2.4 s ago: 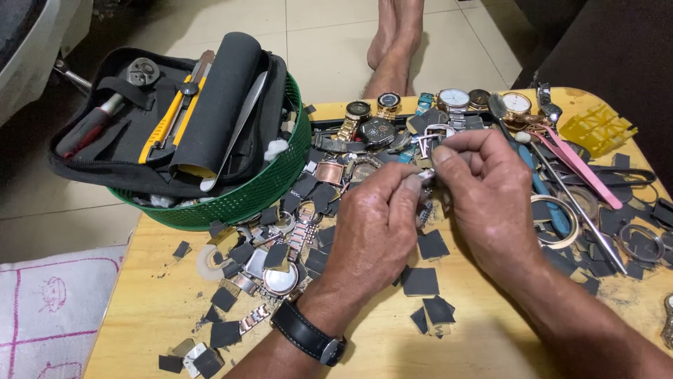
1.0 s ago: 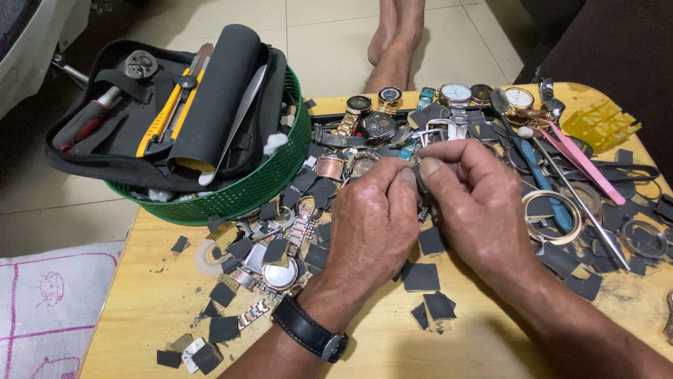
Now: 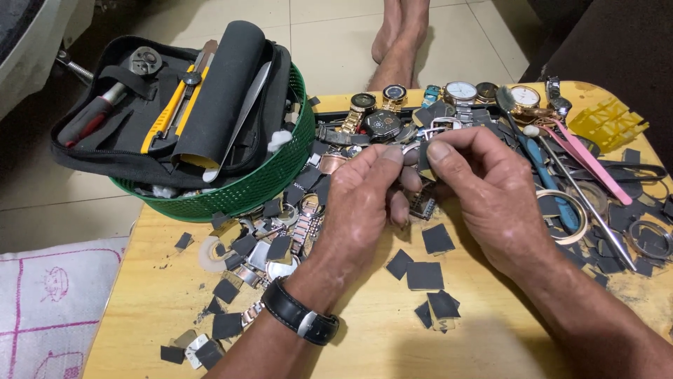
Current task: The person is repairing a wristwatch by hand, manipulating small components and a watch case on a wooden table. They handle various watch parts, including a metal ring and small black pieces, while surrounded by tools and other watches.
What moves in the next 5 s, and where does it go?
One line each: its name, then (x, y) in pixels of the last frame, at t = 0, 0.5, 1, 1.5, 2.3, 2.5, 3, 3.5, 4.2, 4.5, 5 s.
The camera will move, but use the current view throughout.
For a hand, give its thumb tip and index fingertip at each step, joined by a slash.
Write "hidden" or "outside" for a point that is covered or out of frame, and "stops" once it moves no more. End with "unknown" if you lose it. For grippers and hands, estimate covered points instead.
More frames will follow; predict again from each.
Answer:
silver metal watch case ring: (411, 156) (420, 167) (429, 181) (413, 169) (424, 186) (419, 178) (414, 176) (403, 172) stops
left hand: (393, 151)/(409, 162) (419, 168)/(424, 149) (418, 170)/(420, 166) (402, 157)/(411, 156) (410, 170)/(417, 172) (403, 167)/(409, 168) (400, 163)/(402, 172) (392, 162)/(397, 155) (399, 155)/(397, 152) (397, 155)/(394, 153) (396, 160)/(396, 156)
right hand: (437, 160)/(431, 151) (450, 158)/(436, 139) (445, 156)/(437, 143) (442, 163)/(437, 151) (436, 159)/(438, 148) (433, 163)/(436, 152) (437, 158)/(437, 152) (425, 168)/(426, 157) stops

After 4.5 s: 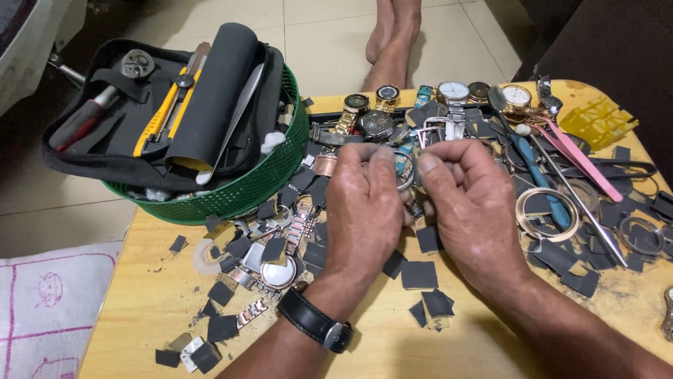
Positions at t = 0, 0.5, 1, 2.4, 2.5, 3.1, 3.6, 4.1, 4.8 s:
silver metal watch case ring: (401, 171) (402, 174) (403, 172) (422, 183) (420, 182) (422, 184) (419, 190) (411, 178) (416, 178)
small black sandpaper piece: (417, 171) (417, 169) (418, 168) (429, 163) (429, 163) (429, 166) (425, 166) (425, 169) (426, 162)
left hand: (391, 155)/(389, 153) (390, 159)/(391, 156) (394, 159)/(395, 155) (408, 163)/(408, 171) (406, 162)/(407, 167) (412, 166)/(416, 172) (408, 167)/(408, 169) (399, 166)/(405, 164) (405, 163)/(402, 169)
right hand: (423, 169)/(422, 160) (423, 169)/(420, 160) (426, 168)/(425, 157) (437, 160)/(438, 148) (436, 160)/(436, 151) (438, 163)/(435, 152) (432, 162)/(428, 154) (430, 166)/(429, 159) (435, 156)/(435, 144)

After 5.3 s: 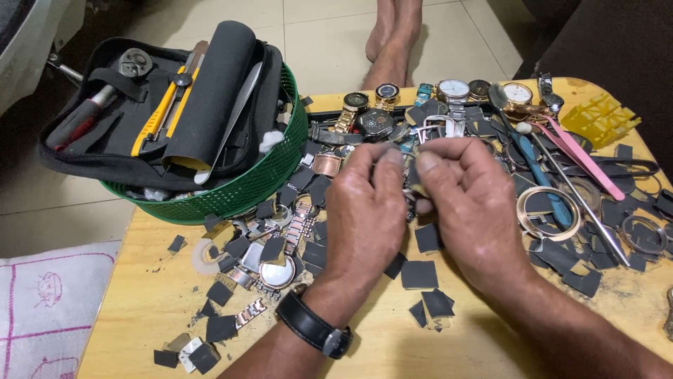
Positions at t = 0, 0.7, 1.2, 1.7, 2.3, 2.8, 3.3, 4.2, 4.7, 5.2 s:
silver metal watch case ring: (408, 176) (421, 186) (408, 174) (431, 189) (435, 185) (415, 171) (428, 183) (416, 175) (417, 179) (420, 183)
small black sandpaper piece: (415, 172) (423, 159) (421, 168) (429, 157) (431, 156) (430, 164) (428, 158) stops
left hand: (396, 161)/(400, 154) (409, 167)/(413, 157) (396, 160)/(398, 145) (423, 173)/(433, 157) (426, 170)/(434, 153) (405, 158)/(409, 147) (422, 170)/(422, 166) (402, 163)/(405, 160) stops
right hand: (424, 168)/(422, 152) (431, 157)/(425, 146) (429, 167)/(425, 152) (439, 153)/(429, 143) (447, 150)/(431, 137) (436, 155)/(424, 145) (438, 150)/(426, 141) (441, 154)/(429, 148) (435, 158)/(429, 147) (433, 155)/(428, 145)

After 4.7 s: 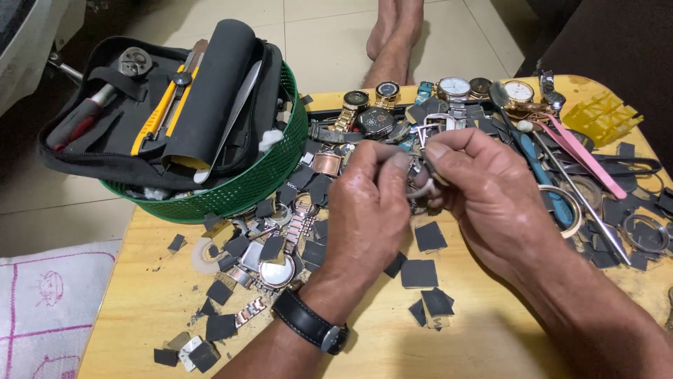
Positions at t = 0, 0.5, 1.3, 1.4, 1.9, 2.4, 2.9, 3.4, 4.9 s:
silver metal watch case ring: (417, 178) (420, 182) (406, 176) (408, 180) (399, 175) (409, 179) (402, 177) (403, 179) (416, 175)
small black sandpaper piece: (428, 162) (426, 159) (413, 166) (410, 168) (412, 171) (413, 170) (411, 172) (411, 172) (425, 160)
left hand: (401, 164)/(404, 162) (399, 165)/(403, 162) (389, 160)/(390, 163) (390, 163)/(394, 164) (384, 158)/(387, 157) (393, 166)/(396, 163) (385, 159)/(390, 157) (389, 162)/(393, 161) (397, 160)/(399, 163)
right hand: (436, 156)/(429, 145) (434, 153)/(428, 144) (424, 164)/(420, 166) (422, 169)/(422, 164) (426, 170)/(419, 169) (428, 166)/(421, 165) (423, 172)/(416, 162) (424, 169)/(415, 165) (434, 157)/(427, 144)

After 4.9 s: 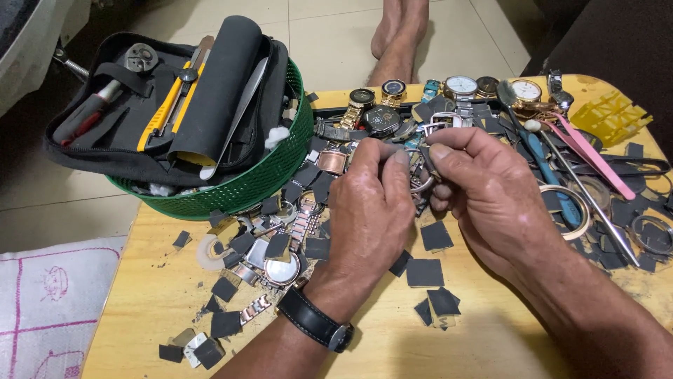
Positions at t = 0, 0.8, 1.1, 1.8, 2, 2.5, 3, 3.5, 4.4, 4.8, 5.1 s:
silver metal watch case ring: (419, 174) (424, 178) (423, 177) (432, 188) (419, 179) (433, 183) (425, 179) (429, 182) (416, 175) stops
left hand: (400, 159)/(402, 162) (408, 160)/(411, 161) (407, 160)/(411, 163) (422, 166)/(426, 170) (409, 157)/(396, 138) (414, 170)/(418, 169) (401, 162)/(407, 161) (415, 165)/(408, 145) (399, 160)/(403, 163) (404, 157)/(403, 165) (399, 155)/(400, 147)

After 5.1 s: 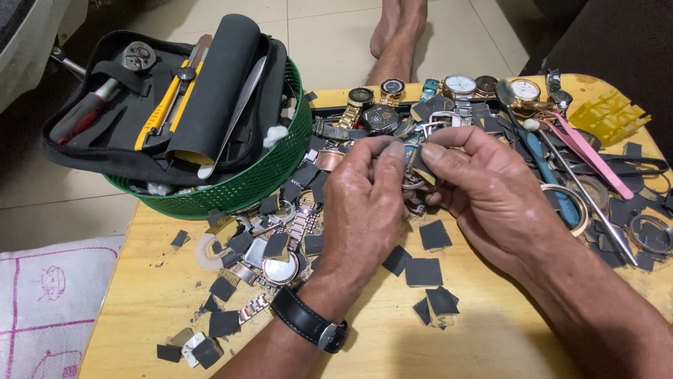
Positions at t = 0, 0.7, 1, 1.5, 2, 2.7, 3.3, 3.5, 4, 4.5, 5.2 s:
silver metal watch case ring: (410, 173) (412, 171) (412, 171) (430, 179) (408, 133) (405, 147) (406, 149) (404, 147) (414, 158) (410, 154) (403, 151)
small black sandpaper piece: (423, 164) (425, 159) (423, 159) (433, 152) (411, 116) (415, 143) (411, 147) (407, 149) (419, 142) (414, 146) (416, 147)
left hand: (399, 154)/(400, 146) (395, 157)/(396, 143) (394, 156)/(401, 152) (411, 161)/(417, 160) (396, 114)/(397, 113) (391, 130)/(397, 130) (391, 129)/(395, 131) (389, 128)/(393, 131) (396, 136)/(401, 137) (395, 136)/(401, 139) (385, 132)/(393, 134)
right hand: (435, 155)/(427, 143) (433, 156)/(425, 146) (430, 157)/(426, 147) (441, 149)/(438, 137) (420, 118)/(419, 112) (423, 136)/(420, 130) (422, 143)/(425, 138) (420, 145)/(422, 142) (428, 139)/(427, 135) (425, 143)/(425, 138) (424, 142)/(423, 137)

